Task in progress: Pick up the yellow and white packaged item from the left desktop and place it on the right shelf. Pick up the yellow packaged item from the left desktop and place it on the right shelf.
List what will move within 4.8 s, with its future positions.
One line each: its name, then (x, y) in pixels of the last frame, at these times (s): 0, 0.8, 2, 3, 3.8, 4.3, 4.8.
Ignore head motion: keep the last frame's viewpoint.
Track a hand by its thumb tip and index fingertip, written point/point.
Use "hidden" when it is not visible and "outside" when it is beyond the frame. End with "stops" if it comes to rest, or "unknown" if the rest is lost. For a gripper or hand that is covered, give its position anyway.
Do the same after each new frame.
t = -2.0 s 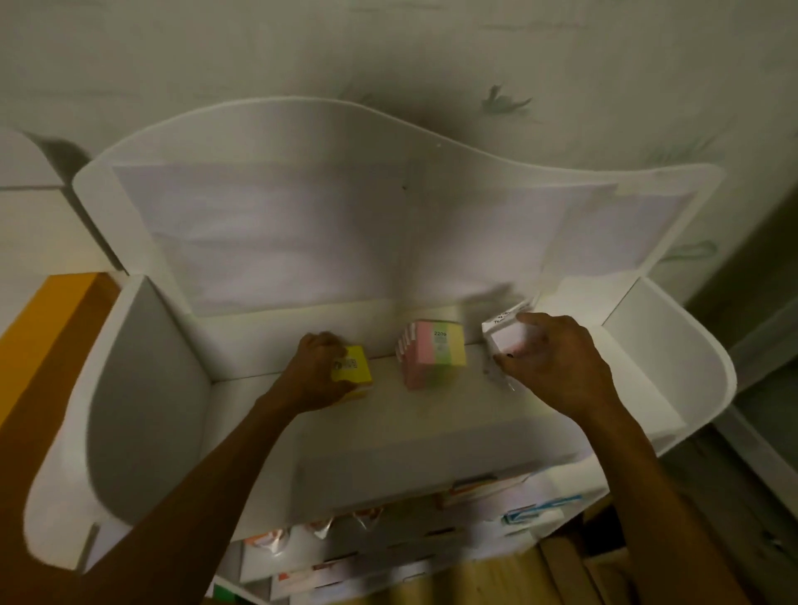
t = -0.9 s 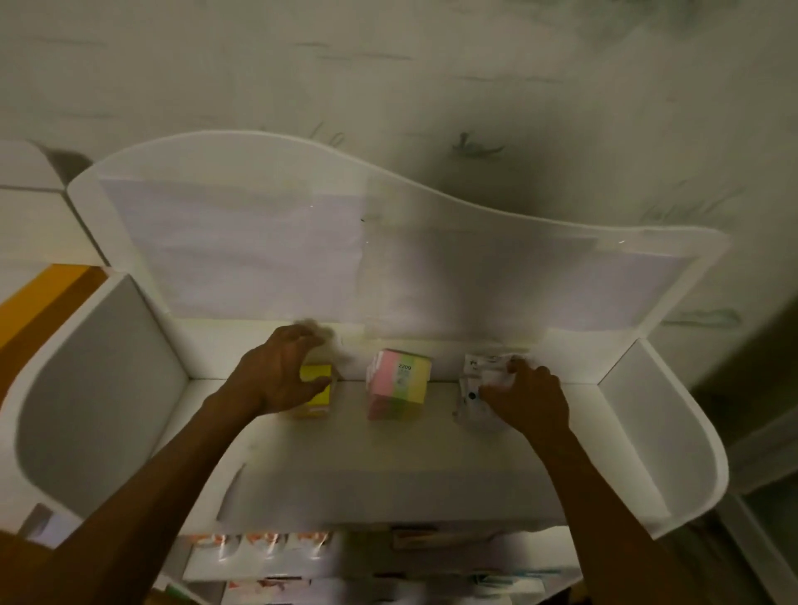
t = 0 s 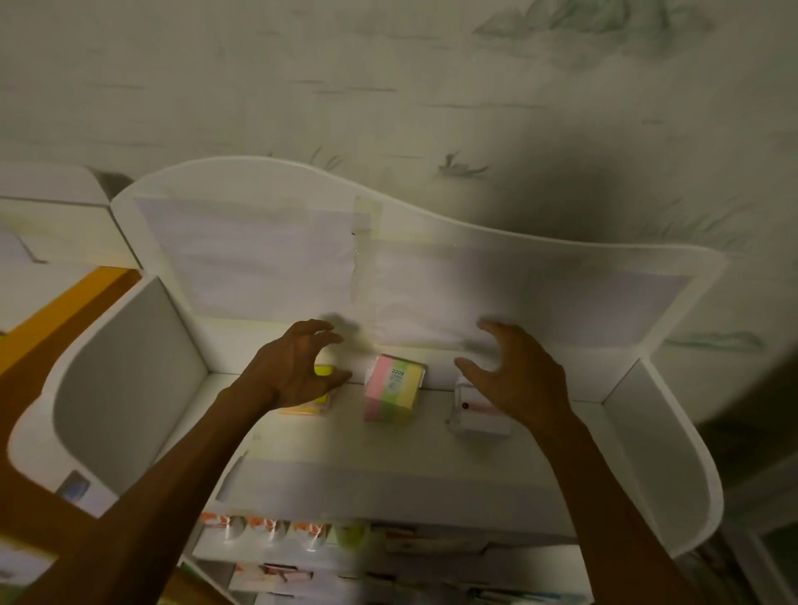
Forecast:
left hand: (348, 371)/(342, 331) (177, 406)/(143, 329) outside outside outside outside outside
right hand: (456, 357)/(481, 319) (227, 382)/(247, 317) outside outside outside outside outside

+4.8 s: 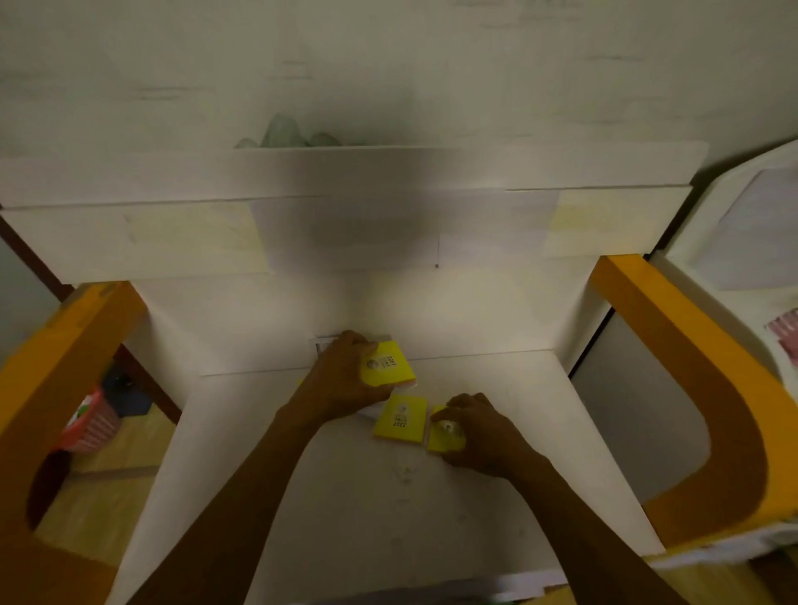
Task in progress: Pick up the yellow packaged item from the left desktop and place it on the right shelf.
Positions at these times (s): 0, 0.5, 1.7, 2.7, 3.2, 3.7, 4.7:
yellow sticky note pack: (385, 364) (388, 342) (691, 286) outside (768, 333) (749, 346) hidden
yellow sticky note pack: (448, 430) (479, 365) outside outside outside outside (779, 338)
left hand: (396, 388)/(377, 343) (395, 366)/(381, 320) (744, 327)/(710, 254) outside outside/(784, 315) outside/(768, 334) (788, 349)/(749, 309)
right hand: (439, 451)/(432, 411) (465, 387)/(463, 345) outside outside outside outside outside/(771, 338)

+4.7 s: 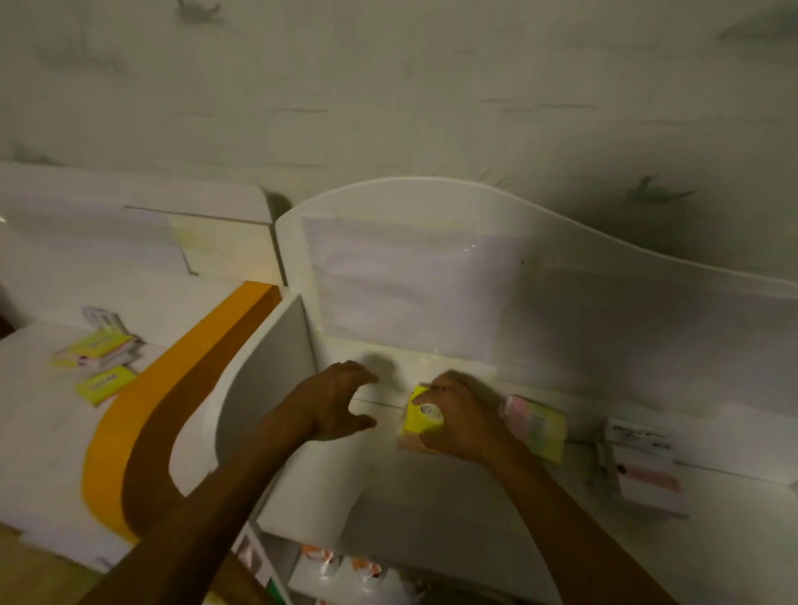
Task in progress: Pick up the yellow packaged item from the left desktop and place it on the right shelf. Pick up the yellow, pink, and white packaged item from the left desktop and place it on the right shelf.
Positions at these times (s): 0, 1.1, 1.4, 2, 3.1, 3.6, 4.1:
left hand: (377, 415)/(379, 367) (412, 378)/(400, 326) (388, 367)/(373, 311) (209, 352)/(201, 286) outside (29, 368)/(47, 329) (76, 349)/(79, 332)
right hand: (420, 436)/(415, 409) (450, 355)/(449, 310) (429, 345)/(426, 293) (245, 334)/(255, 277) outside (78, 331)/(106, 296) (88, 344)/(120, 310)

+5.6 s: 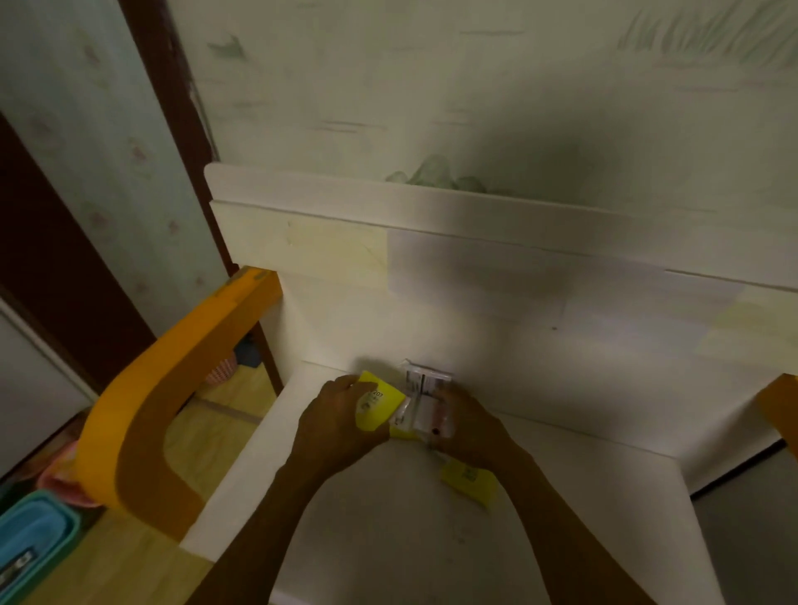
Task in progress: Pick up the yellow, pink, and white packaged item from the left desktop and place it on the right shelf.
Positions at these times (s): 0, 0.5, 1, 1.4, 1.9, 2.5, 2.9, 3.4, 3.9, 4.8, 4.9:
yellow sticky note pack: (378, 402) (371, 407) (392, 387) (439, 356) (559, 385) outside outside outside outside outside outside
white and pink packet: (429, 408) (424, 409) (453, 401) (546, 375) (729, 439) outside outside outside outside outside outside
left hand: (393, 427)/(374, 384) (381, 435)/(368, 390) (401, 417)/(390, 367) (436, 387)/(442, 338) (559, 429)/(566, 364) outside outside outside outside outside outside
right hand: (423, 439)/(432, 388) (422, 444)/(422, 406) (448, 429)/(451, 386) (539, 411)/(552, 362) (724, 489)/(753, 423) outside outside outside outside outside outside

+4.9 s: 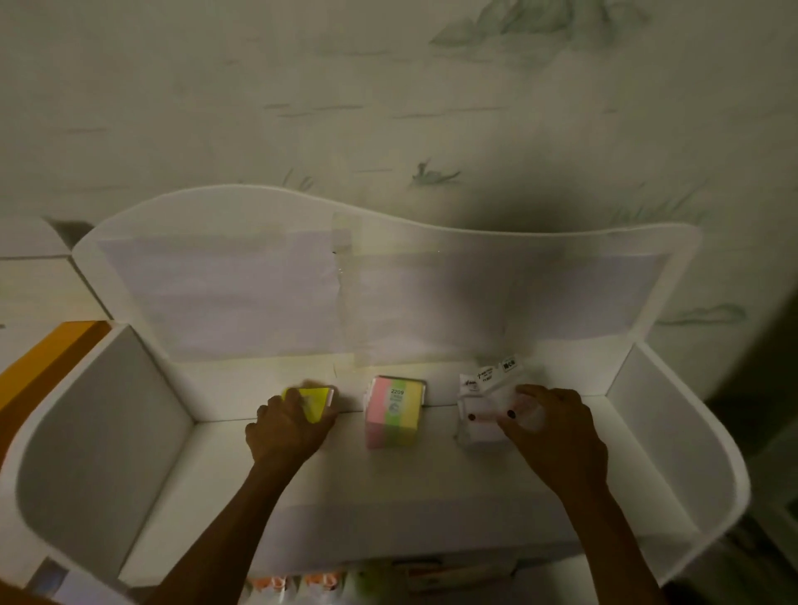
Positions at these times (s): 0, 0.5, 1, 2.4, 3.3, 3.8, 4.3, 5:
yellow sticky note pack: (309, 403) (297, 407) (284, 412) stops
white and pink packet: (510, 399) (490, 397) (483, 405) (499, 408) stops
left hand: (335, 402)/(295, 396) (387, 385)/(365, 334) (378, 419)/(358, 365) outside outside outside outside outside
right hand: (495, 417)/(519, 388) (475, 410)/(511, 386) (458, 420)/(498, 383) (110, 482)/(147, 412) outside outside outside outside

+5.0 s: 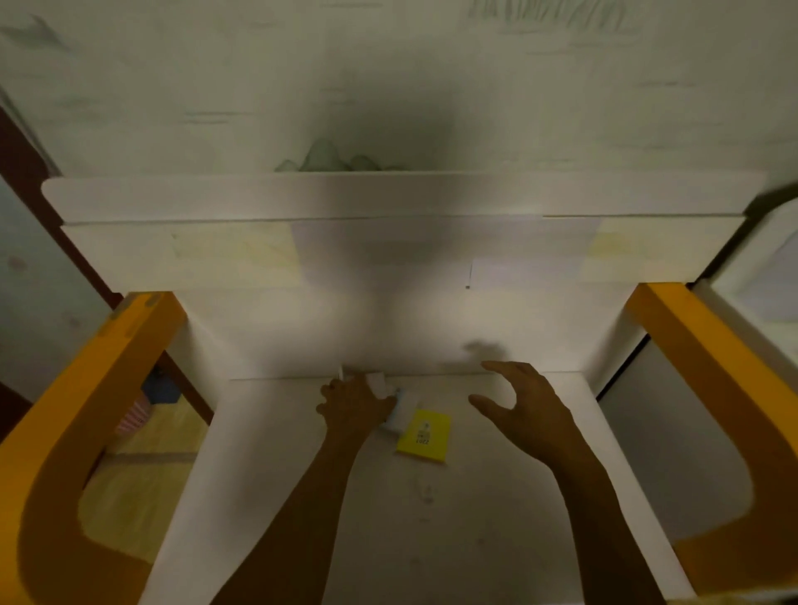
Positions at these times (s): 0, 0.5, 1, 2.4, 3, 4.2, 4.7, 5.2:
white and pink packet: (367, 385) (364, 387) (352, 387) (370, 383) (421, 372) outside outside outside
yellow sticky note pack: (424, 434) (424, 434) (418, 431) (476, 377) (531, 384) outside outside outside
left hand: (399, 395)/(359, 379) (385, 394)/(359, 386) (357, 399)/(332, 369) (375, 418)/(365, 368) (423, 399)/(419, 363) outside outside outside
right hand: (471, 393)/(483, 359) (458, 401)/(467, 366) (398, 452)/(420, 390) (459, 394)/(476, 361) (503, 403)/(526, 362) outside outside outside

